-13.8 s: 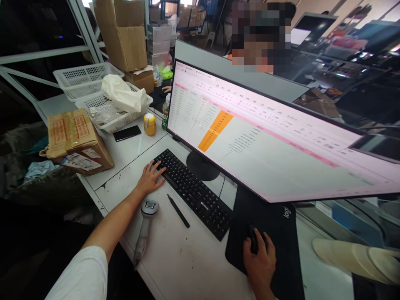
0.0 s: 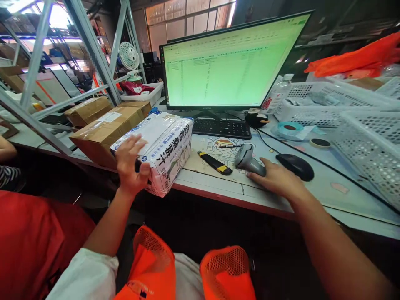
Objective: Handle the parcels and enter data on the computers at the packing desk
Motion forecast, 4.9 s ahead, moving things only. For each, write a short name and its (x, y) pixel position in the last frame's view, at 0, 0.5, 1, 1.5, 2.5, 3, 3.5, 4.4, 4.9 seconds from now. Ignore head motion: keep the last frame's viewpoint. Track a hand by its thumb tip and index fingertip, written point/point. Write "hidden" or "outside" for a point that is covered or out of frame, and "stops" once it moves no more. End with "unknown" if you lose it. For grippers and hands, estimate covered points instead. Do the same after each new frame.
grey barcode scanner: (251, 163) (242, 174) (257, 154) (263, 156) stops
black wired mouse: (296, 166) (296, 166) (296, 166) (296, 166) (296, 166) (293, 161) (298, 160) (289, 160) (293, 158)
left hand: (145, 167)/(145, 147) (147, 159)/(152, 151) stops
right hand: (249, 171)/(261, 159) (236, 184)/(229, 176) (254, 162)/(258, 159) (255, 135)/(258, 133) (220, 136)/(225, 132) (291, 151)/(291, 144) (291, 160)/(296, 152) (278, 165)/(291, 151) (288, 159)/(291, 151)

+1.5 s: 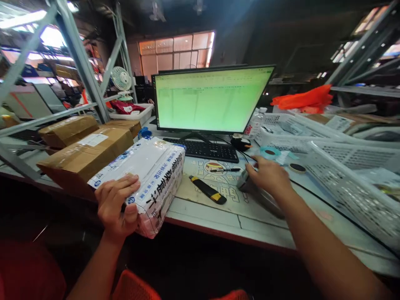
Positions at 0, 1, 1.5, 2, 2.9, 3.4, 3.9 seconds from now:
black wired mouse: (286, 195) (286, 195) (281, 191) (283, 188) (277, 188) stops
right hand: (243, 163)/(245, 160) (209, 159)/(213, 155) (276, 179)/(274, 171) (277, 187)/(279, 178) (267, 192)/(275, 178) (274, 187)/(275, 178) (273, 188)/(270, 180)

